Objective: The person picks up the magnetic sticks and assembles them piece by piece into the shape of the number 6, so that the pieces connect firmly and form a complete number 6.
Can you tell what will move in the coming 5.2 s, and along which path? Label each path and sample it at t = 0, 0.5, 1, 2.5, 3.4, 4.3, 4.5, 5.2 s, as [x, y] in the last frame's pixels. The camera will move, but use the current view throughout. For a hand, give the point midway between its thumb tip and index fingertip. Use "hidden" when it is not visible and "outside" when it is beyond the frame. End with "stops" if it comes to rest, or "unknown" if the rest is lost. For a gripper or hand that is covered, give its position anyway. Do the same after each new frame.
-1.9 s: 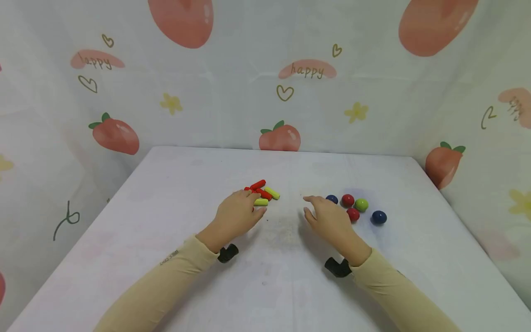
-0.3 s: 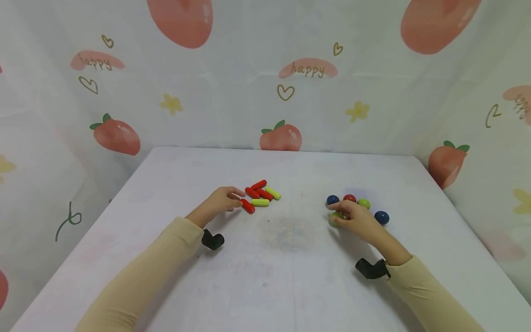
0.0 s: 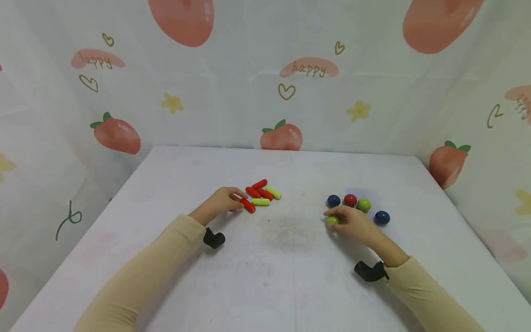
red magnetic stick: [248, 206] [248, 206] [252, 211] [283, 215] stops
green magnetic ball: [332, 222] [332, 223] [332, 223] [332, 222] [331, 222] [332, 222] [332, 222] [315, 211]
left hand: [242, 204] [241, 206] [245, 212] [275, 217] stops
right hand: [326, 224] [325, 225] [324, 224] [324, 224] [324, 224] [324, 225] [324, 225] [308, 211]

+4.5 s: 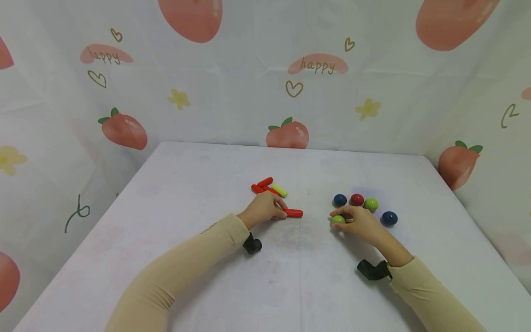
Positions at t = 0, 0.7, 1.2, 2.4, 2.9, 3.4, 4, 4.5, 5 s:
green magnetic ball: [339, 221] [321, 210] [311, 214] hidden hidden [310, 214] stops
right hand: [330, 224] [314, 210] [303, 213] unknown

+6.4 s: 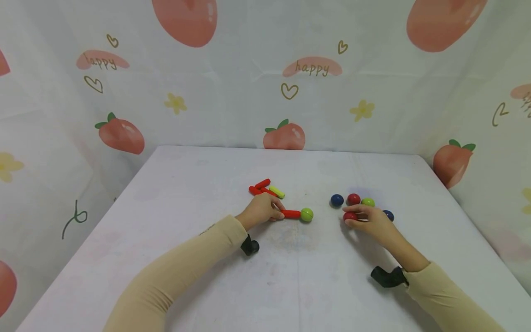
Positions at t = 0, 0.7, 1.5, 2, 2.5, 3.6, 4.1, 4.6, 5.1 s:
red magnetic ball: [350, 218] [323, 224] [297, 229] [293, 231] stops
right hand: [343, 219] [316, 224] [290, 231] [287, 234] [287, 234] [286, 235] [286, 235] [290, 225] [304, 207]

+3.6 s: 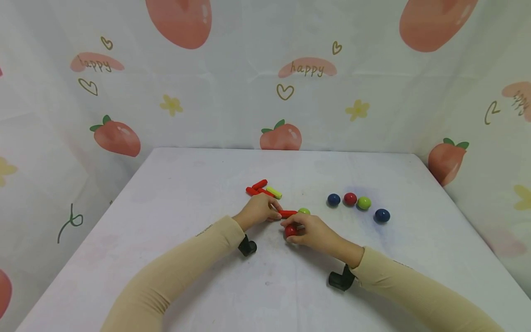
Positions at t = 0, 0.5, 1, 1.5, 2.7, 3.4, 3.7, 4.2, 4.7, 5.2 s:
left hand: [279, 217] [279, 217] [279, 217] [279, 217] [279, 217] [279, 210] [288, 219] [292, 233] stops
right hand: [283, 235] [283, 236] [287, 225] [301, 207] [299, 215] stops

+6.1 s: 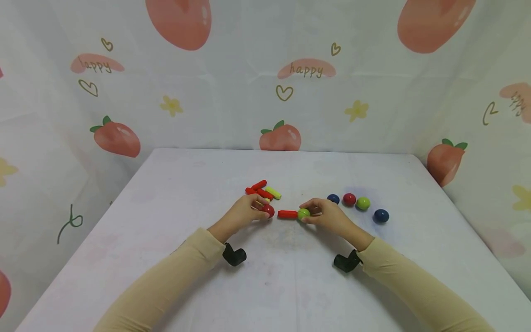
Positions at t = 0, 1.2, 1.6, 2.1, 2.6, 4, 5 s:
left hand: [266, 211] [270, 214] [270, 214] [270, 214] [271, 214] [256, 201] [257, 207]

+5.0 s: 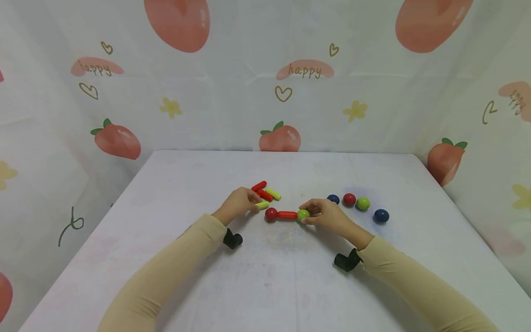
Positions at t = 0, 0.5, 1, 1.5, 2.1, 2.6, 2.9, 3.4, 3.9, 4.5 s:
yellow-green magnetic stick: [262, 206] [257, 204] [259, 205] [262, 215] [266, 232] [270, 231] stops
left hand: [257, 208] [253, 207] [254, 208] [258, 220] [263, 235] [267, 234] stops

